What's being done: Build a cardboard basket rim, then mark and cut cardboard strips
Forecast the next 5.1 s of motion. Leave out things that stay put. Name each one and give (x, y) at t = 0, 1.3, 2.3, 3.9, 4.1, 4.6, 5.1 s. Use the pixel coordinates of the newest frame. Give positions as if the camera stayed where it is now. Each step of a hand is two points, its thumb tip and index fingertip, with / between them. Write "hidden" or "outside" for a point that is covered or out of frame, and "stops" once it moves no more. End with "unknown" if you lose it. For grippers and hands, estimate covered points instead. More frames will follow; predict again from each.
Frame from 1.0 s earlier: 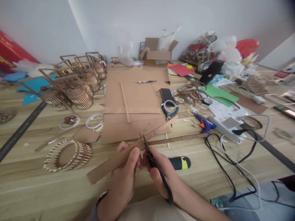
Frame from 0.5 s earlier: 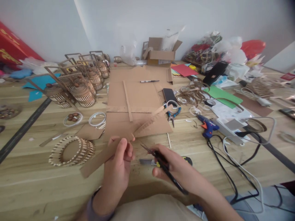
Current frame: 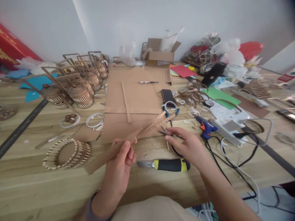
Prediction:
black scissors: (172, 139) (175, 142) hidden (152, 165) (163, 158) (174, 141) (181, 131)
short wide cardboard strip: (108, 155) (103, 155) (108, 152) hidden (113, 155) (126, 138) (129, 135)
short narrow cardboard strip: (150, 123) (152, 127) (154, 125) (133, 122) (133, 122) (133, 122) (117, 117)
thin dark cardboard strip: hidden (194, 131) (148, 149) stops
left hand: (132, 141)/(126, 147) (123, 142)/(118, 149) (128, 140)/(125, 135) unknown
right hand: (165, 137)/(164, 132) (174, 132)/(175, 142) unknown

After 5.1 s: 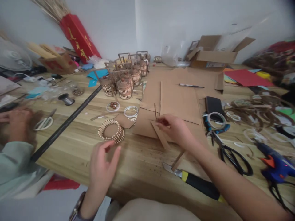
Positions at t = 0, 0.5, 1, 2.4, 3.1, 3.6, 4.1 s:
short narrow cardboard strip: (156, 114) (122, 131) (122, 133) hidden (205, 141) (207, 145) (207, 145)
striped woven basket ring: (109, 130) (110, 130) (111, 130) (141, 147) (146, 141) (117, 134) (117, 136)
striped woven basket ring with cardboard base: (118, 136) (116, 138) (116, 139) (141, 156) (147, 148) (146, 147) (144, 146)
black and yellow utility knife: (196, 182) (196, 182) (196, 182) (196, 182) (196, 182) (193, 179) (193, 164)
left hand: (120, 147)/(115, 141) (115, 142)/(98, 128) (115, 141)/(100, 128) (143, 160)/(135, 139) (149, 153)/(148, 154) (121, 141)/(119, 139) (141, 154)/(143, 155)
right hand: (157, 125)/(156, 126) (123, 139)/(122, 140) (123, 139)/(123, 139) (152, 160)/(150, 157) (197, 152)/(199, 152) (192, 188)/(187, 175) (188, 167)/(186, 156)

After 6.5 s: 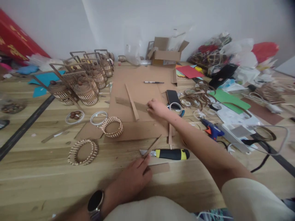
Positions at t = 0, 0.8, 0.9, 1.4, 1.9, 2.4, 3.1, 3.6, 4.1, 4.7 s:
short wide cardboard strip: (156, 169) (153, 167) (153, 168) (151, 171) (148, 173) stops
long wide cardboard strip: (134, 106) (175, 91) (147, 133) (147, 164) (149, 165) (147, 164) stops
left hand: (146, 174)/(146, 174) (140, 174)/(145, 171) (139, 179)/(144, 176) (130, 169)/(134, 159) (129, 170)/(133, 160) (135, 175)/(139, 167) (136, 175)/(142, 173) (133, 173)/(138, 172) (128, 170)/(136, 168) (127, 168)/(133, 169)
right hand: (148, 110)/(148, 109) (196, 110)/(191, 109) (176, 136)/(170, 134) (161, 161)/(155, 156) (169, 163)/(159, 155) (168, 161)/(159, 155) (169, 164)/(158, 155) stops

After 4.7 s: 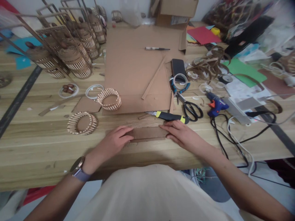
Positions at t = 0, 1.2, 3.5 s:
short wide cardboard strip: (147, 141) (147, 141) (156, 138)
short narrow cardboard strip: (172, 102) (172, 102) (174, 95)
long wide cardboard strip: (147, 133) (147, 133) (159, 131)
left hand: (128, 137)/(132, 138) (130, 137)/(132, 141) (148, 135)/(156, 136)
right hand: (167, 134)/(158, 127) (166, 135)/(158, 129) (167, 105)/(163, 103)

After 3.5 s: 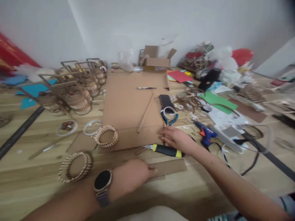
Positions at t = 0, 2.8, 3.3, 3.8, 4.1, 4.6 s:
short wide cardboard strip: (154, 179) hidden hidden hidden hidden (143, 181)
short narrow cardboard strip: (165, 129) hidden (170, 117) stops
long wide cardboard strip: (157, 169) hidden (156, 168) (151, 170) (147, 170) (146, 167)
black and clear pen: (146, 88) (148, 93) (165, 94) (173, 182) (167, 179) (170, 173)
right hand: (161, 138)/(157, 135) (147, 95)/(147, 91) (157, 93)/(157, 91) (160, 176)/(157, 172) (155, 173)/(154, 171) (157, 168)/(156, 168)

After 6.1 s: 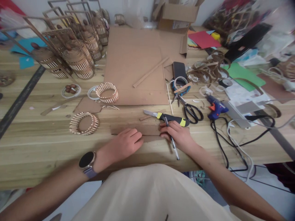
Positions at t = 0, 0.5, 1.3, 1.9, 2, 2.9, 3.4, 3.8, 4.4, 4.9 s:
black and clear pen: (172, 139) (172, 138) (171, 139) (179, 139) (179, 138) (177, 139) stops
left hand: (137, 140)/(139, 141) (134, 140)/(138, 139) (129, 137)/(134, 136) (128, 137)/(133, 136) (127, 137)/(132, 137) (127, 138)/(133, 138) (135, 139)/(133, 140) (135, 138)/(136, 139) (134, 137)/(137, 138) (132, 137)/(137, 138)
right hand: (161, 134)/(160, 134) (161, 134)/(160, 133) (161, 136)/(161, 136) (169, 135)/(166, 134) (168, 134)/(166, 134) (169, 134)/(165, 136) (169, 134)/(165, 137) stops

